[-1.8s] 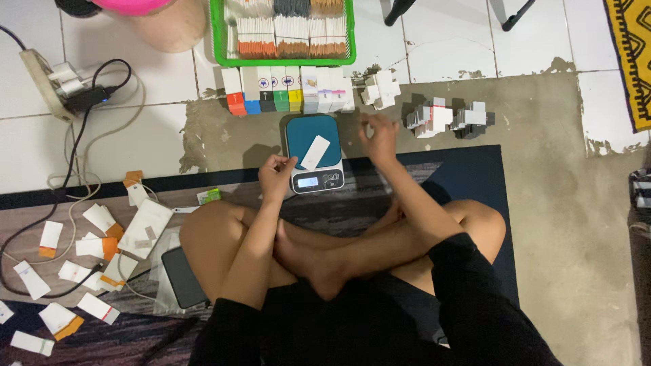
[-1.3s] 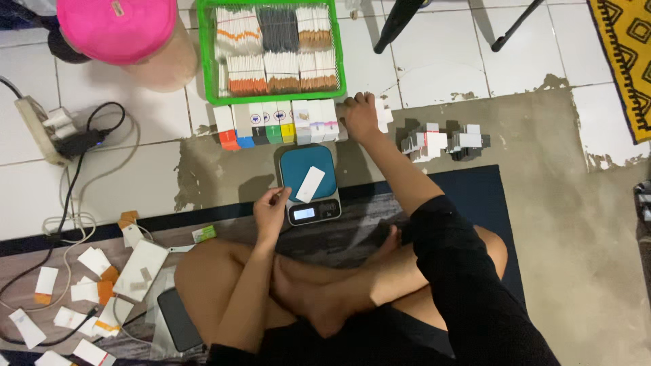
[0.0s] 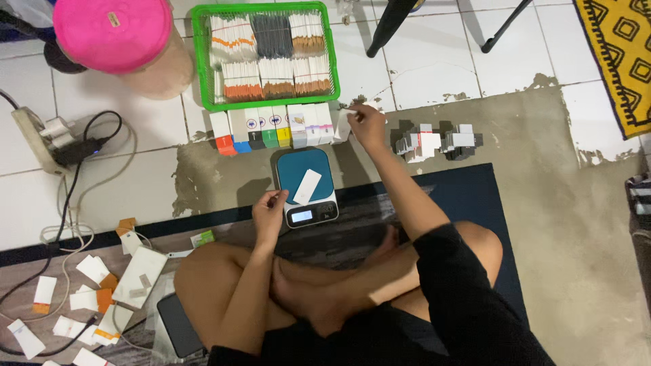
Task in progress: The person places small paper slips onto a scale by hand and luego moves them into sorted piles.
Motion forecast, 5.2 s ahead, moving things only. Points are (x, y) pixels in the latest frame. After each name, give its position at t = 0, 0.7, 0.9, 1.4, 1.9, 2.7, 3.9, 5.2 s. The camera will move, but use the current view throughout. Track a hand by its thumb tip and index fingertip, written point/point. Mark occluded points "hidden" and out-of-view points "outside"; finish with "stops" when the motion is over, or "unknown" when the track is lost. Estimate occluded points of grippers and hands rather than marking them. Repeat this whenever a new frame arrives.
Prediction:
white paper slip: (344, 125) (309, 184) (308, 186) (308, 186) (308, 186) (308, 186) hidden hidden
few white paper slips: hidden hidden hidden hidden hidden hidden (315, 184) (357, 168)
left hand: (286, 193)/(284, 195) (283, 191)/(281, 191) (282, 190)/(281, 192) (284, 189)/(282, 191) (284, 191)/(283, 192) (286, 190)/(286, 191) (289, 189)/(288, 190) (310, 171)/(304, 177)
right hand: (351, 114)/(351, 108) (318, 182)/(321, 171) (327, 178)/(328, 168) (328, 183)/(323, 175) (348, 131)/(347, 128) (338, 118)/(338, 109) (325, 170)/(323, 175) (365, 157)/(363, 154)

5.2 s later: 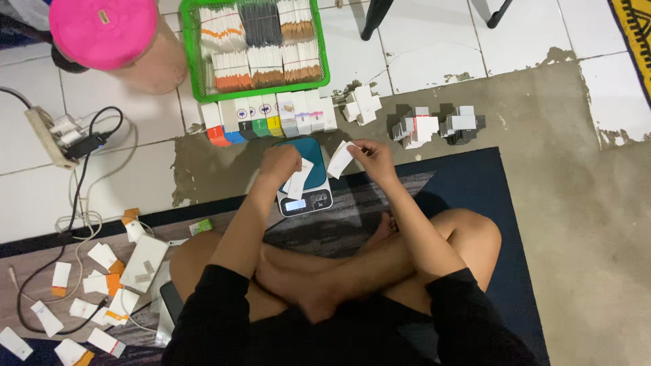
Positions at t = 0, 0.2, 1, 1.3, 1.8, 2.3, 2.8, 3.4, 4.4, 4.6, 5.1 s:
stack of white paper slips: (299, 179) (299, 176) (296, 178) (295, 179) (299, 187) (302, 185) (302, 182) (306, 202) (339, 176) (343, 184) (339, 173)
left hand: (298, 163)/(290, 170) (299, 166)/(297, 155) (282, 181)/(277, 176) (299, 195)/(283, 171) (289, 195)/(290, 191) (295, 193)/(293, 186) (292, 189)/(291, 186) (295, 193)/(314, 206) (336, 189)/(331, 184) (348, 194)/(341, 190) (332, 178)/(328, 173)
right hand: (348, 147)/(347, 145) (354, 142)/(354, 141) (330, 100)/(332, 93) (308, 151)/(302, 138) (305, 187)/(308, 184) (307, 188)/(305, 183) (313, 182)/(309, 180) (327, 205)/(331, 207) (351, 187)/(350, 178) (347, 183)/(353, 187) (355, 173)/(354, 171)

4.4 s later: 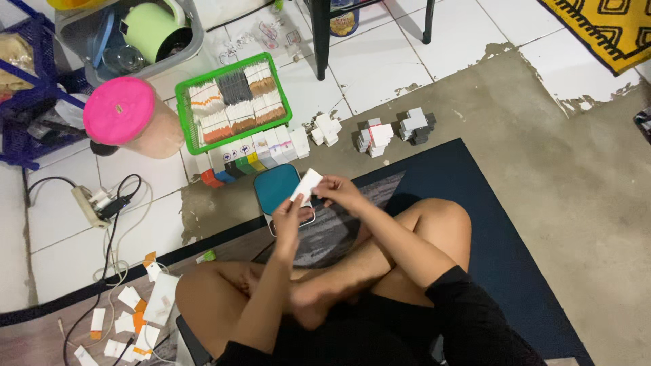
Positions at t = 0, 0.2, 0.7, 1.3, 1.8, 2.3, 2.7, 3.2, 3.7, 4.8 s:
stack of white paper slips: (306, 187) (312, 194) (306, 184) (328, 129) (323, 129) stops
left hand: (301, 196)/(301, 195) (312, 199)/(309, 198) (296, 188)/(294, 185) (349, 250)/(339, 236) (345, 248)/(337, 233) stops
right hand: (313, 192)/(314, 186) (314, 192)/(320, 194) (317, 181)/(318, 180) (341, 122)/(343, 121) (332, 122)/(339, 117) (310, 137)/(299, 121) (309, 135)/(295, 125) (304, 142)/(296, 128) (298, 135)/(296, 133) (288, 173)/(287, 163)

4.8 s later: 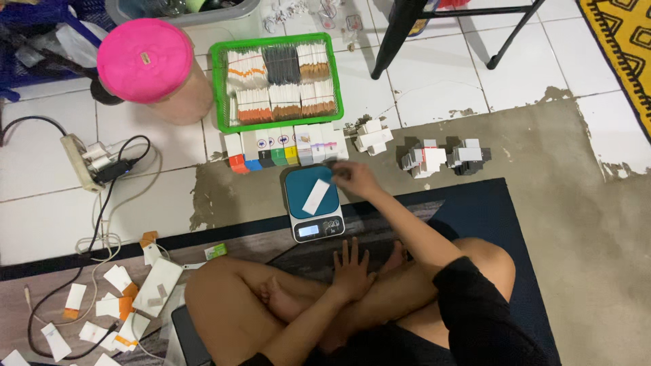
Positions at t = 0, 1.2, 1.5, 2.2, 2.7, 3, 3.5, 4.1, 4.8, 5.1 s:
white paper slip: hidden hidden (349, 159) (312, 198) (312, 198) (312, 198) (312, 198) (312, 198) hidden hidden
right hand: (332, 179)/(332, 167) (354, 132)/(347, 135) (365, 153)/(362, 149) (349, 161)/(347, 155) (345, 136)/(349, 132) (346, 136)/(346, 136) (343, 136)/(343, 132) (344, 135)/(344, 134) (322, 190)/(323, 186) (335, 160)/(338, 153)

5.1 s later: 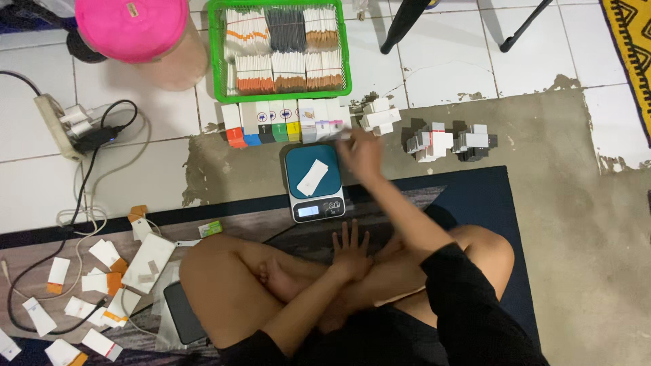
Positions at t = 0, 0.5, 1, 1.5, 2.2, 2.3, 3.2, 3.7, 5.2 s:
white paper slip: hidden hidden hidden (325, 169) (310, 179) (310, 179) (310, 179) hidden hidden
white paper slip: hidden hidden hidden hidden hidden hidden (351, 126) (312, 179) (312, 180)
right hand: (340, 141)/(343, 133) (348, 113)/(347, 109) (348, 111)/(348, 109) (337, 163)/(336, 158) (354, 117)/(353, 114) (350, 117)/(349, 111) (364, 116)/(365, 117) (321, 174)/(323, 168) (353, 110)/(350, 113)

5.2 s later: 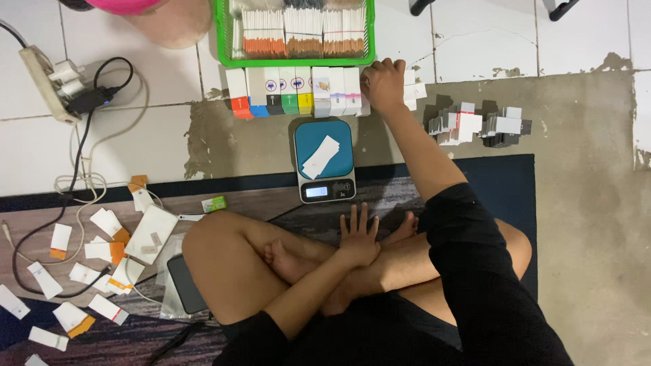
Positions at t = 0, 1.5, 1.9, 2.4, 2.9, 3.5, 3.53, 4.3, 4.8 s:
white paper slip: hidden (366, 101) (376, 123) (351, 134) (323, 159) hidden hidden hidden hidden
left hand: (380, 242)/(378, 217) (378, 243)/(376, 218) (379, 242)/(378, 217) (380, 242)/(377, 217) (375, 242)/(369, 221) (313, 167)/(302, 161) (316, 170)/(304, 160) (320, 176)/(319, 173) (322, 176)/(320, 168)
right hand: (371, 81)/(368, 83) (365, 91)/(365, 91) (366, 103)/(370, 112) (358, 129)/(359, 127) (338, 147)/(341, 131) (332, 182)/(319, 148) (332, 183)/(319, 148) (337, 173)/(337, 172) (343, 175)/(340, 168)

